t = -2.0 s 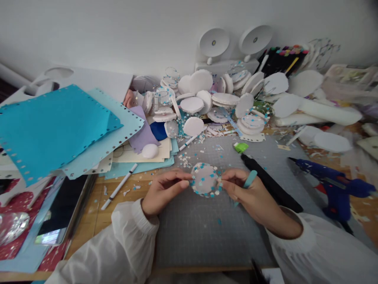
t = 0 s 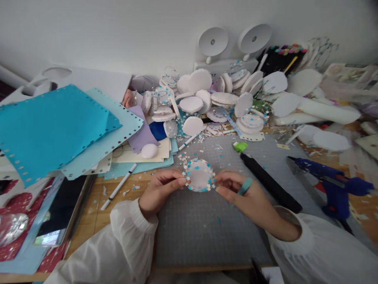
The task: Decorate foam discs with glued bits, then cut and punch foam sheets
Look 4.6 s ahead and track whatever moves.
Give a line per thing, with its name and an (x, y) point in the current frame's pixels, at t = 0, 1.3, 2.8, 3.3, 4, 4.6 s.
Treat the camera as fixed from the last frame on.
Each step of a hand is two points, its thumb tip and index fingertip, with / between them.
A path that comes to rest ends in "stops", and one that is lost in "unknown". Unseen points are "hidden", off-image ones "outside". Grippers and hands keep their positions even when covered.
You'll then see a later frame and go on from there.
small foam disc with blue and white dots: (199, 175) (198, 194) (202, 202) (202, 204) (209, 174) (208, 179)
teal tweezers: (243, 189) (258, 184) (231, 194) (231, 192) (246, 186) (245, 188)
left hand: (187, 180)/(186, 185) (190, 187)/(187, 197) (211, 216)/(207, 188) (216, 239)/(204, 179) (195, 130)/(193, 115) (200, 133)/(194, 112)
right hand: (216, 187)/(215, 184) (242, 161)/(237, 172) (209, 199)/(218, 203) (210, 198)/(218, 201) (228, 176)/(230, 180) (227, 177)/(228, 182)

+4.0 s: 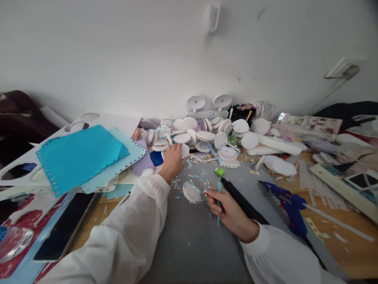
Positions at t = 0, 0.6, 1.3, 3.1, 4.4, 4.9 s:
small foam disc with blue and white dots: (193, 192) (192, 196) (191, 198) (191, 199) (197, 194) (201, 189)
plain white scalloped foam disc: hidden hidden hidden hidden (178, 161) (180, 217)
left hand: (186, 159)/(184, 148) (189, 161)/(184, 146) (159, 169)/(164, 166) (158, 121)/(160, 120) (165, 166)/(174, 164) (179, 224)/(179, 218)
right hand: (205, 192)/(209, 197) (204, 193)/(208, 199) (203, 194)/(204, 199) (203, 192)/(204, 199) (210, 190)/(210, 196) (212, 186)/(212, 192)

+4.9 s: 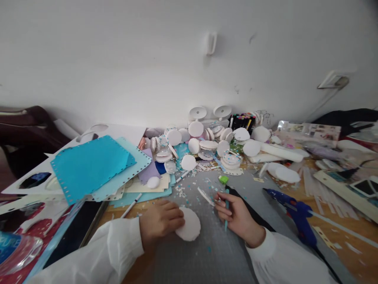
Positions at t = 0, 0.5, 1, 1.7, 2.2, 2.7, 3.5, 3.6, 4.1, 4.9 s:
small foam disc with blue and white dots: (206, 196) (193, 219) (191, 222) stops
teal tweezers: (227, 209) (221, 217) (222, 216) (214, 197) stops
small foam disc with pale blue dotted rings: (231, 159) (231, 159) (231, 159) (231, 159) (231, 159) (231, 159) (201, 174) (200, 175) (196, 168) (196, 168)
white foam disc: (252, 148) (252, 148) (252, 148) (252, 148) (252, 148) (252, 148) (252, 148) (252, 148) (252, 148) (265, 139)
left hand: (186, 231)/(186, 225) (182, 251)/(180, 205) (191, 251)/(185, 209) (189, 251)/(184, 210) (187, 249)/(183, 208) (186, 246)/(184, 208) (188, 249)/(185, 209) stops
right hand: (217, 193)/(217, 199) (202, 214)/(207, 223) (203, 208)/(203, 213) (191, 172)/(187, 159) (219, 182)/(217, 181) unknown

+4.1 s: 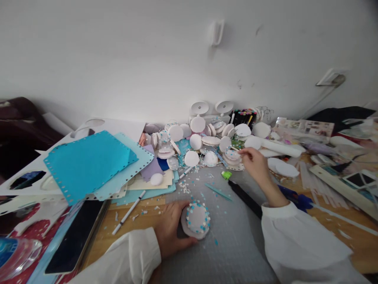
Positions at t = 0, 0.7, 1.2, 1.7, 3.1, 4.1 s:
thick white foam disc with center stub: (211, 141) (211, 141) (211, 141) (208, 146) (187, 195) (176, 202)
white foam disc: (253, 143) (268, 135) (224, 142) (204, 178) (205, 178) (205, 153)
foam piece with beaded wire rings: hidden hidden hidden hidden (175, 206) (172, 198)
left hand: (195, 243)/(190, 205) (196, 244)/(190, 205) (195, 245)/(190, 205) (197, 248)/(192, 205) (181, 214)/(172, 185) (177, 215)/(169, 187)
right hand: (241, 155)/(237, 153) (268, 136)/(266, 134) (240, 131)/(234, 132) (207, 145)/(206, 140) (199, 181)/(197, 173) (205, 168)/(200, 156)

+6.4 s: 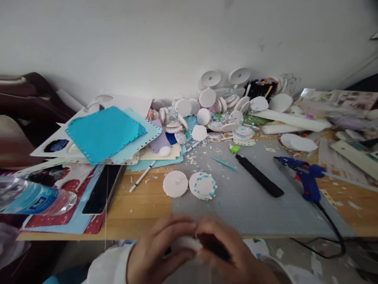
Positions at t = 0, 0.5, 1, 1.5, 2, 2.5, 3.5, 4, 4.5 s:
small foam disc with blue and white dots: (205, 186) (204, 186) (209, 173) (203, 155) stops
plain white scalloped foam disc: (200, 185) (200, 185) (200, 185) (200, 187) (202, 169) stops
thick white foam disc with center stub: (175, 184) (175, 184) (175, 184) (176, 185) (173, 180) (189, 164) (180, 170) (183, 173) (183, 172)
black utility knife: (259, 175) (259, 175) (259, 175) (259, 175) (259, 175) (259, 172) (198, 157) (200, 166) (200, 165)
foam piece with beaded wire rings: (186, 245) (152, 253) (118, 260) hidden hidden hidden hidden hidden hidden
right hand: (203, 253)/(195, 237) (214, 197)/(209, 189) (220, 164)/(219, 165) (204, 197)/(199, 186) (241, 165)/(243, 156) (268, 181)/(256, 179) (218, 183)/(207, 169) (209, 188)/(214, 184) (207, 187)/(214, 185)

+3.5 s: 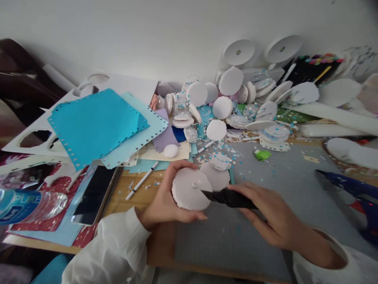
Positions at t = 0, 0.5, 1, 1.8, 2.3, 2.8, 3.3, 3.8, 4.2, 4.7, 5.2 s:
thick white foam disc with center stub: (192, 189) (195, 192) (196, 189) (198, 198) (201, 203) (203, 196) (203, 207) (200, 196) (201, 202) (202, 209) (211, 235)
black utility knife: (239, 200) (232, 201) (230, 196) (234, 201) (236, 203) (241, 200) (241, 208) (242, 198) (243, 201) (243, 205) (247, 195)
left hand: (206, 220)/(193, 167) (215, 226)/(194, 170) (215, 214)/(197, 172) (219, 225)/(202, 178) (213, 240)/(202, 175) (207, 229)/(208, 174) (198, 242)/(215, 185) (213, 237)/(199, 172) (207, 237)/(206, 179) (193, 214)/(215, 193) (202, 208)/(225, 237)
right hand: (244, 208)/(229, 188) (229, 213)/(235, 204) (226, 209)/(234, 204) (226, 212)/(234, 210) (228, 213)/(235, 208) (230, 210)/(238, 205) (231, 219)/(235, 211) (231, 207)/(240, 206) (230, 210)/(237, 204) (231, 214)/(237, 207) (236, 204)/(243, 198)

